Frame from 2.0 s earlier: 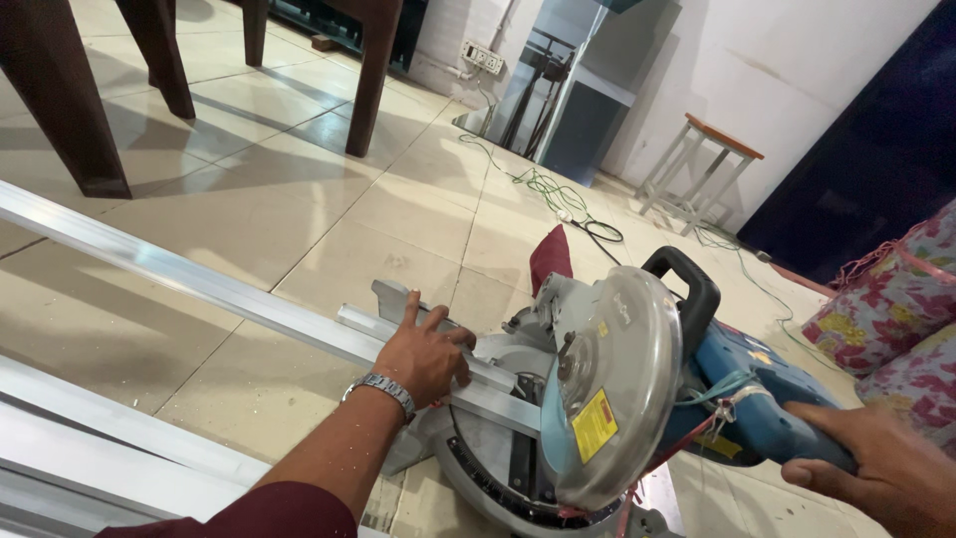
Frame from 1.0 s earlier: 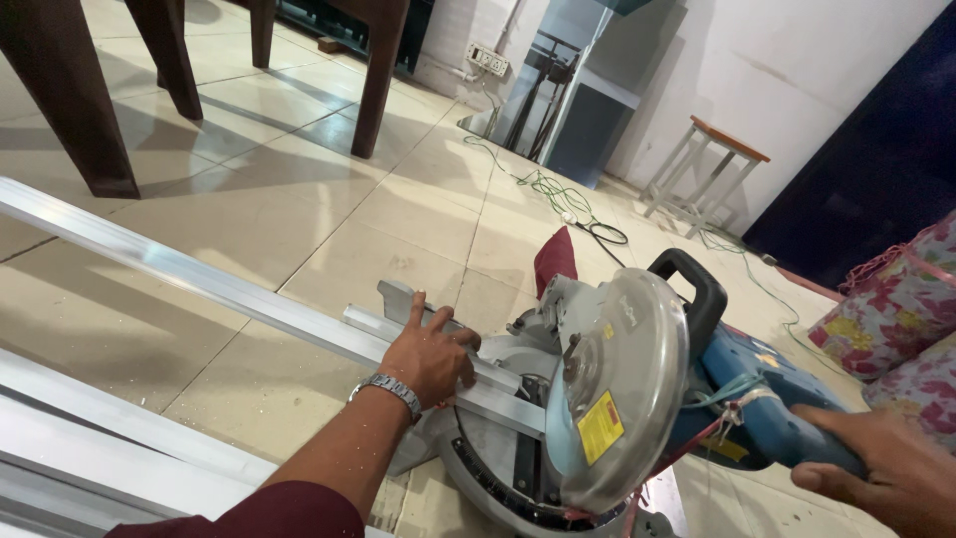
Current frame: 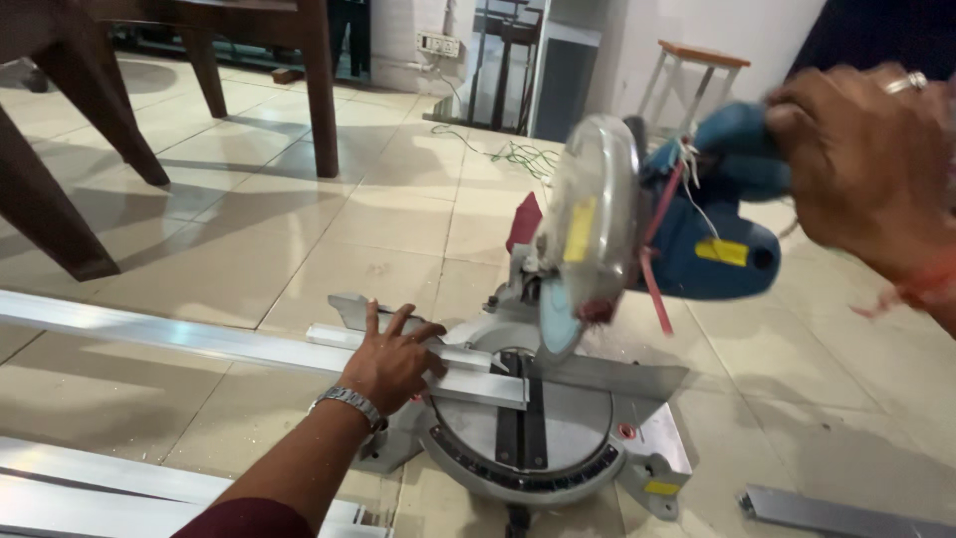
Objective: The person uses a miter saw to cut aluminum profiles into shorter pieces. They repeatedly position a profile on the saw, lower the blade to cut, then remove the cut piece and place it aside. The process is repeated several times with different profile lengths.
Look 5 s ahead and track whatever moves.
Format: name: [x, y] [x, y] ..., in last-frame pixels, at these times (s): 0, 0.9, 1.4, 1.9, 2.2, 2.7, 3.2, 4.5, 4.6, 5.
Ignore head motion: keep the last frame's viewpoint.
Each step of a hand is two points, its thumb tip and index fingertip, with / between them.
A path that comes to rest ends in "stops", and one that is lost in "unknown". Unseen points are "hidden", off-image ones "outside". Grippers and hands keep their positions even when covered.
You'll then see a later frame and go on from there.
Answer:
long silver aluminum profile: [246, 347] [303, 353] [308, 361] [311, 487] [333, 483] [340, 476] [335, 472] [347, 472] stops
blue and gray miter saw: [583, 291] [589, 260] stops
left hand: [422, 389]/[437, 380] [470, 396]/[460, 392] [478, 428]/[485, 390] outside outside outside outside outside outside outside
right hand: [770, 116]/[789, 122] outside outside unknown

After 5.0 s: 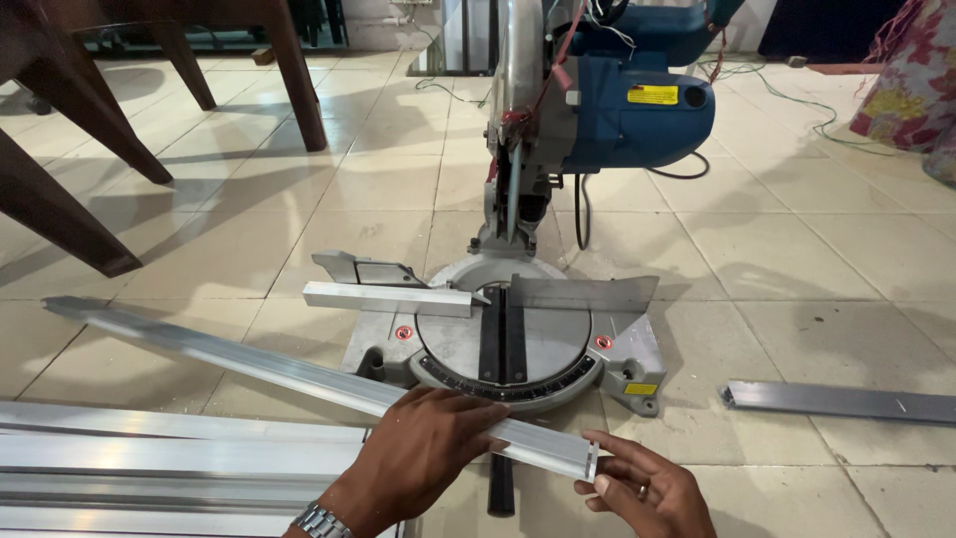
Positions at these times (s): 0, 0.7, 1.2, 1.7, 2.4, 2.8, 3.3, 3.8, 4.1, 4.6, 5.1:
long silver aluminum profile: [306, 380] [313, 375] [316, 378] [313, 383] [302, 393] [303, 394] [294, 397] [274, 401] [183, 450] [127, 458] [175, 465]
left hand: [496, 436]/[500, 410] [500, 464]/[496, 421] [502, 450]/[500, 419] [490, 475]/[493, 433] [483, 472]/[492, 449] [477, 474]/[489, 434] [460, 475]/[477, 427] [383, 426]/[406, 411] [328, 476]/[339, 471] [274, 478]/[265, 477] [356, 519]/[387, 443]
right hand: [600, 479]/[592, 433] [585, 475]/[589, 468] [596, 471]/[595, 487] [590, 486]/[591, 467] [576, 508]/[584, 448] [573, 505]/[577, 458] [583, 509]/[578, 454] [572, 505]/[568, 440] outside/[522, 480] outside/[515, 533] outside

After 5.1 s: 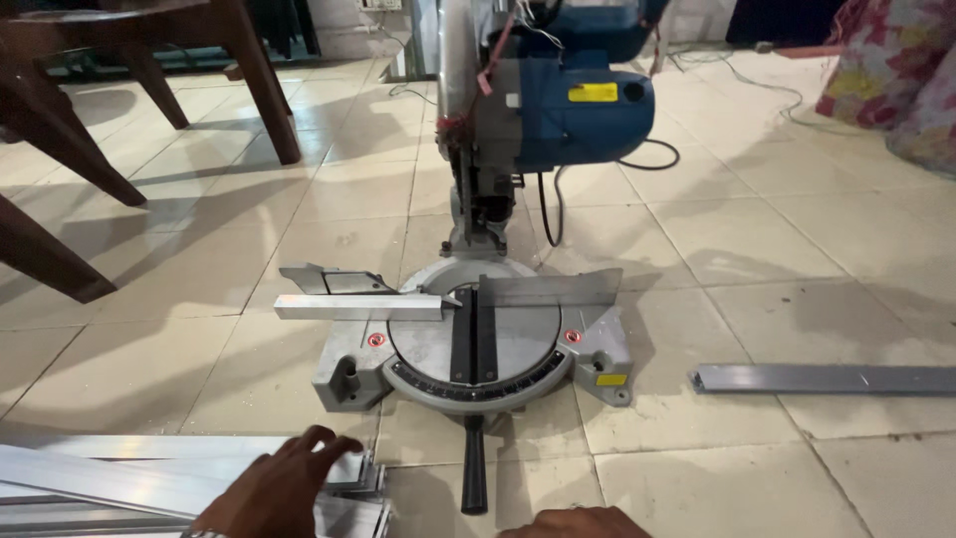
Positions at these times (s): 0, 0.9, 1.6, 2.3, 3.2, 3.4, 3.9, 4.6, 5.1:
long silver aluminum profile: [127, 486] [214, 449] [118, 434] [32, 437] [76, 428] [90, 432] [70, 431] [44, 430] [55, 430]
left hand: [315, 526]/[346, 450] [335, 462]/[364, 449] [331, 492]/[344, 441] [342, 482]/[353, 445] [340, 484]/[356, 440] [338, 476]/[360, 440] [336, 466]/[351, 438] [363, 456]/[365, 448] [363, 452]/[370, 439]
right hand: outside/[511, 533] [753, 466]/[752, 435] [727, 475]/[724, 445] [693, 461]/[685, 439] [693, 446]/[674, 427] [691, 440]/[672, 427] [684, 439]/[665, 420] [676, 439]/[660, 416] [677, 444]/[650, 417]

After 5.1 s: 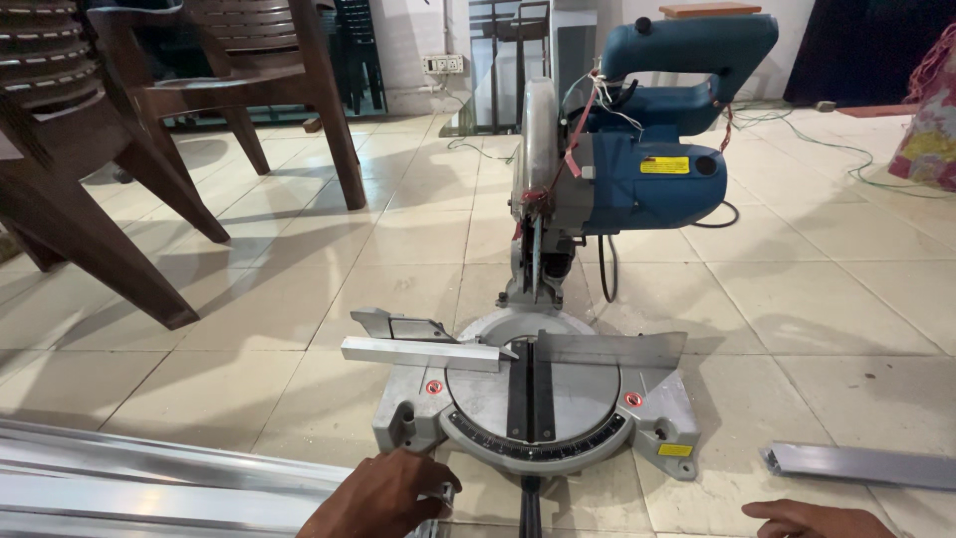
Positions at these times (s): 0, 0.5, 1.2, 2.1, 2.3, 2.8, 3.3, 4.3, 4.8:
long silver aluminum profile: [179, 460] [178, 457] [238, 465] [274, 485] [284, 481] [292, 485] [302, 487] [333, 470] [339, 472]
left hand: [439, 509]/[443, 495] [437, 510]/[441, 494] [505, 520]/[508, 489] outside/[555, 533] outside/[548, 523] outside/[550, 526] [528, 537]/[539, 504] [495, 494]/[498, 468] [504, 501]/[503, 470]
right hand: [760, 534]/[726, 498] [761, 537]/[740, 503] outside/[636, 496] outside/[591, 529] outside/[600, 516] outside/[593, 508] outside/[609, 502] [654, 509]/[653, 472] [654, 511]/[654, 476]

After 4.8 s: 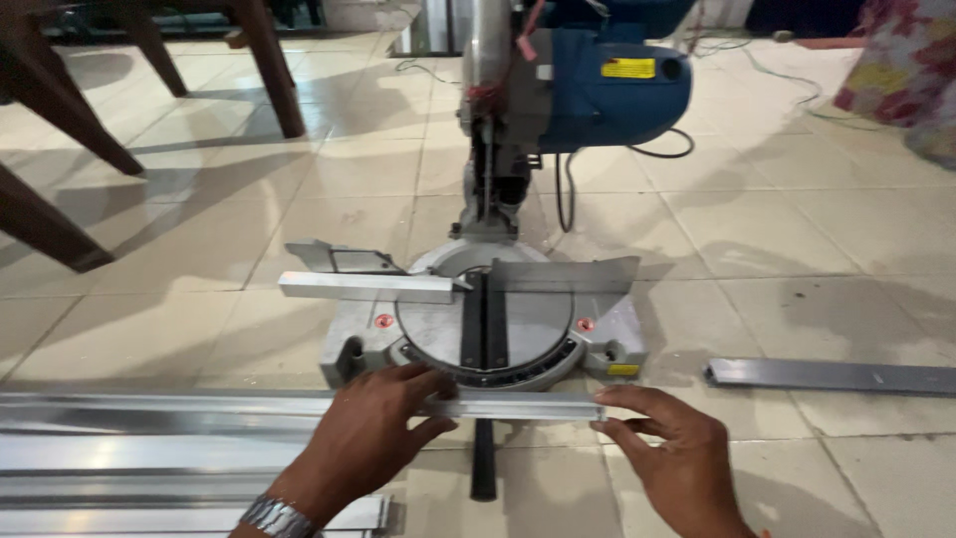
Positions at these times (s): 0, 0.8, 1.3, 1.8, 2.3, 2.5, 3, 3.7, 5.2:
long silver aluminum profile: [261, 407] [286, 398] [286, 396] [284, 398] [282, 394] [279, 394] [281, 393] [282, 393] [246, 398]
left hand: [449, 425]/[449, 394] [455, 420]/[443, 388] [461, 417]/[440, 388] [459, 411]/[443, 384] [450, 404]/[436, 390] [447, 406]/[433, 387] [449, 404]/[437, 385] [445, 408]/[435, 387] [459, 442]/[475, 406]
right hand: [602, 424]/[604, 391] [607, 422]/[606, 393] [606, 426]/[608, 382] [601, 427]/[598, 374] [599, 422]/[598, 384] [597, 423]/[596, 384] [597, 424]/[596, 384] [596, 425]/[595, 386] [579, 422]/[585, 390]

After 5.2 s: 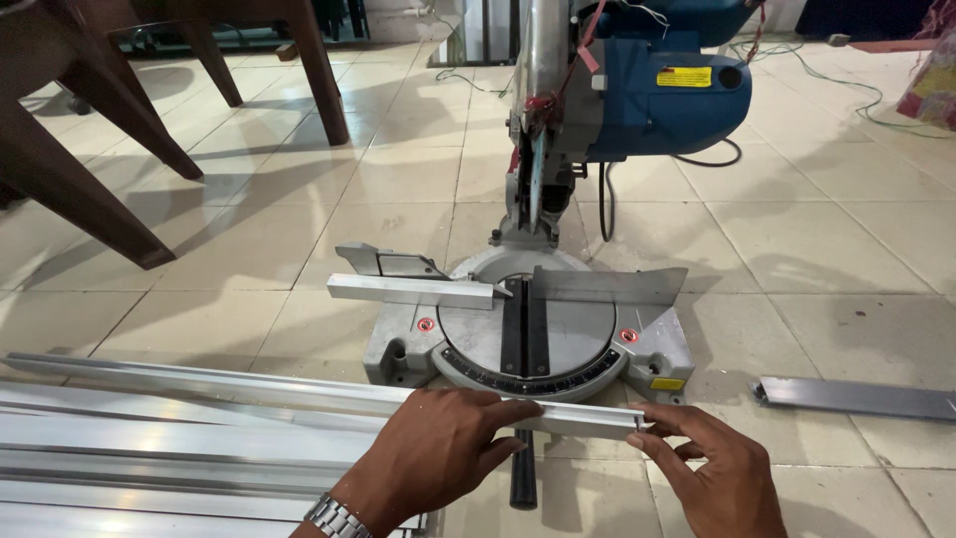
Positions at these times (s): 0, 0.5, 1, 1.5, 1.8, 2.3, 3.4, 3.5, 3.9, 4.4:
long silver aluminum profile: [311, 393] [312, 392] [313, 393] [314, 388] [311, 388] [304, 385] [328, 383] [330, 385] [334, 386] [335, 454]
left hand: [515, 447]/[530, 412] [514, 444]/[531, 411] [514, 445]/[532, 410] [519, 415]/[535, 398] [511, 415]/[526, 400] [495, 417]/[498, 385] [469, 416]/[478, 363] [468, 416]/[477, 368] [474, 405]/[494, 362] [476, 443]/[499, 409]
right hand: [632, 435]/[639, 402] [633, 434]/[639, 403] [631, 433]/[638, 398] [622, 426]/[613, 409] [612, 415]/[600, 401] [643, 425]/[648, 394] [674, 411]/[659, 394] [673, 411]/[656, 393] [680, 409]/[662, 387] [685, 401]/[673, 379]

